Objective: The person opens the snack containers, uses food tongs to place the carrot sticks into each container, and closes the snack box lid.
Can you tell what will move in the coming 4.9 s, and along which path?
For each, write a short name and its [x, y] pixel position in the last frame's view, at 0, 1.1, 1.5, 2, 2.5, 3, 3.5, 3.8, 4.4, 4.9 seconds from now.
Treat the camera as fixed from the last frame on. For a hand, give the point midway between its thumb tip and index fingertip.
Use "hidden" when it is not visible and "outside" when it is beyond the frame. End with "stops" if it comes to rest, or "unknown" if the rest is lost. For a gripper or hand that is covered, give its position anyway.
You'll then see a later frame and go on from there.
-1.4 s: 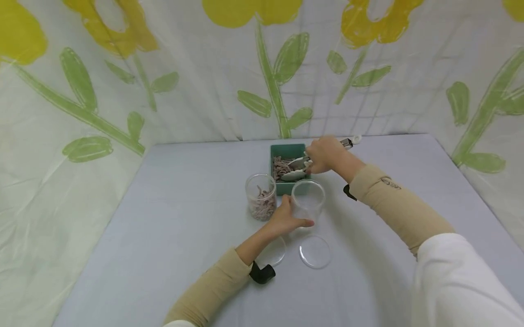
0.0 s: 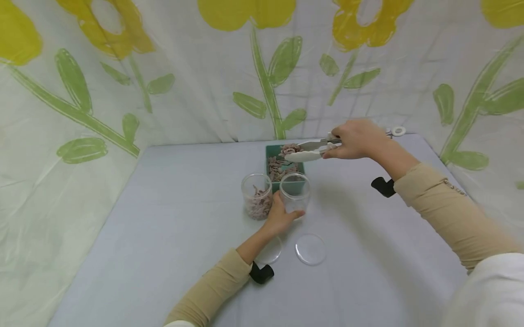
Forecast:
white-tipped metal food tongs: [336, 144] [346, 164] [351, 153] [318, 148] [304, 156] [304, 157] [304, 158] [304, 158] [315, 156] [330, 154]
bunch of pinkish snack sticks: [290, 151] [303, 187] [297, 206] [297, 212] [296, 212] [296, 212] [297, 211] [296, 211] [294, 209] [294, 207]
bunch of pinkish snack sticks: hidden hidden hidden hidden hidden [275, 165] [274, 163] [274, 163] [273, 161] [284, 153]
left hand: [289, 200] [291, 201] [290, 202] [293, 209] [292, 210] [292, 210] [292, 210] [292, 210] [291, 207] [290, 204]
right hand: [331, 153] [339, 176] [342, 164] [310, 151] [295, 163] [298, 165] [298, 164] [298, 165] [307, 163] [328, 163]

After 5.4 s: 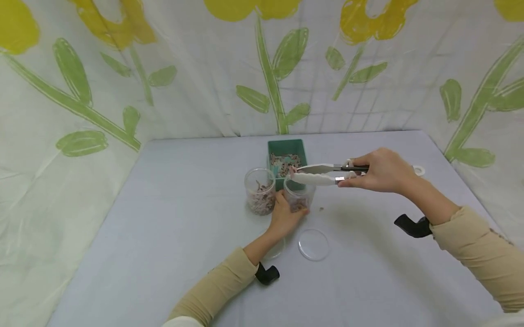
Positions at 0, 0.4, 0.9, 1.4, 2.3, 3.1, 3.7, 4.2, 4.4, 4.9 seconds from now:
white-tipped metal food tongs: [346, 173] [349, 170] [335, 136] [307, 145] [313, 156] [345, 150] [350, 170] [323, 145] [311, 151] [309, 154]
bunch of pinkish snack sticks: [293, 172] [297, 199] hidden hidden hidden hidden hidden hidden hidden hidden
bunch of pinkish snack sticks: hidden hidden hidden hidden [281, 163] [295, 152] [299, 187] hidden hidden hidden
right hand: [345, 184] [348, 177] [328, 143] [302, 152] [311, 165] [339, 155] [344, 169] [314, 146] [303, 155] [304, 162]

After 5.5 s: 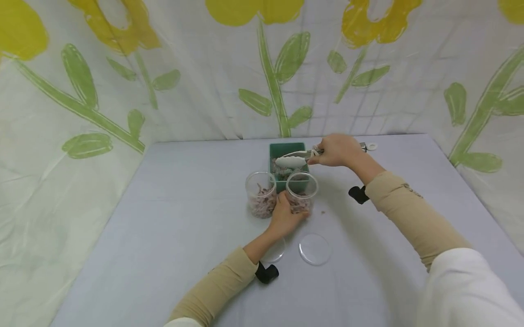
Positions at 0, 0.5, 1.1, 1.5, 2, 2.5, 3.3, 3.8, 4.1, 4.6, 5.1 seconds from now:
white-tipped metal food tongs: [318, 154] [352, 160] [360, 183] [358, 183] [347, 189] [339, 195] [331, 197] stops
clear plastic jar: [261, 194] [261, 194] [261, 194] [261, 194] [261, 194] [261, 194] [261, 194] [261, 194] [261, 194] [261, 195] [257, 208]
round clear plastic lid: [272, 249] [272, 249] [272, 249] [272, 249] [272, 249] [272, 249] [272, 249] [272, 249] [272, 249] [269, 249] [293, 205]
bunch of pinkish snack sticks: [281, 165] [295, 157] [301, 191] hidden hidden hidden hidden hidden hidden hidden hidden
left hand: [296, 202] [296, 202] [297, 202] [294, 202] [292, 202] [291, 202] [276, 221] [235, 201] [247, 193] [256, 196] [256, 207]
right hand: [316, 160] [340, 158] [350, 180] [345, 181] [334, 190] [328, 187] [340, 190] [303, 238] [267, 239] [264, 248] [289, 207]

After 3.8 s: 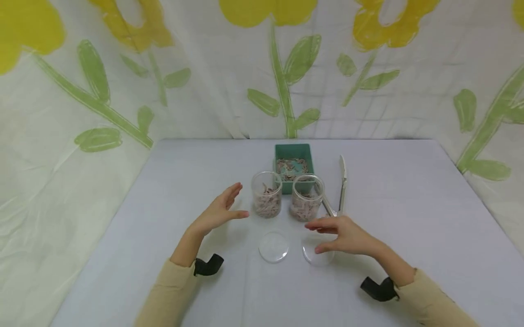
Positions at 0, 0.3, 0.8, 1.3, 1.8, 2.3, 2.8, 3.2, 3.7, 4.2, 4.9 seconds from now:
clear plastic jar: [267, 194] [267, 194] [267, 194] [263, 207] [275, 218] [279, 220] [281, 217] [281, 214] [281, 212] [284, 220] [286, 222]
round clear plastic lid: [273, 247] [273, 247] [273, 248] [299, 205] [298, 207] [297, 211] [300, 211] [300, 208] [297, 204] [298, 207] [303, 213]
left hand: [241, 199] [253, 192] [262, 195] [262, 206] [274, 218] [278, 218] [279, 219] [277, 217] [280, 216] [283, 221] [282, 225]
right hand: [308, 238] [271, 238] [269, 247] [295, 207] [295, 207] [293, 211] [295, 211] [294, 208] [297, 190] [305, 183] [296, 212]

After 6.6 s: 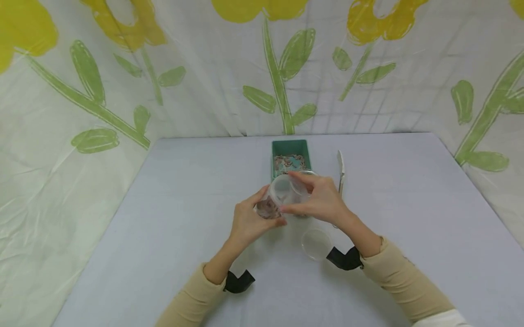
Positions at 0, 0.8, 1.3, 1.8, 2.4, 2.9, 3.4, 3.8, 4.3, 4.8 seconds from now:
clear plastic jar: [305, 192] [305, 192] [305, 192] [305, 192] [305, 192] [305, 192] [309, 196] [314, 214] [314, 220] [309, 211]
clear plastic jar: [273, 201] [262, 200] [265, 195] stops
round clear plastic lid: [287, 193] [259, 187] [264, 184] stops
round clear plastic lid: [317, 243] [317, 243] [318, 244] [320, 244] [347, 197] [339, 178] [328, 186] [328, 195] [325, 203] [320, 199]
left hand: [275, 203] [258, 200] [261, 197] [248, 188] [272, 198] [293, 206] [304, 196] [308, 213] [309, 223] [304, 213]
right hand: [282, 191] [311, 234] [311, 243] [316, 243] [347, 190] [335, 174] [323, 182] [324, 192] [321, 200] [316, 196]

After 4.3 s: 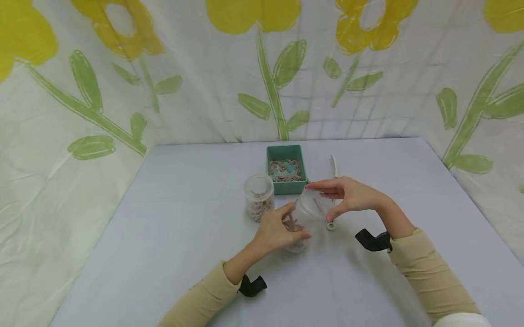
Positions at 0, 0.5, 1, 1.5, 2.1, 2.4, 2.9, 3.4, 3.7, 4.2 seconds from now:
clear plastic jar: [305, 218] [301, 210] [302, 211] [301, 219] [298, 209] [296, 206] [298, 208] [301, 209] [299, 207] [300, 202]
round clear plastic lid: [317, 203] [312, 200] [314, 201] [306, 194] [307, 199] [305, 195] [308, 199] [312, 200] [308, 195] [304, 191]
left hand: [302, 225] [297, 215] [300, 216] [298, 214] [296, 212] [291, 207] [294, 211] [300, 214] [299, 207] [298, 203]
right hand: [313, 202] [309, 197] [309, 181] [315, 174] [303, 196] [303, 191] [304, 198] [302, 197] [301, 191] [297, 188]

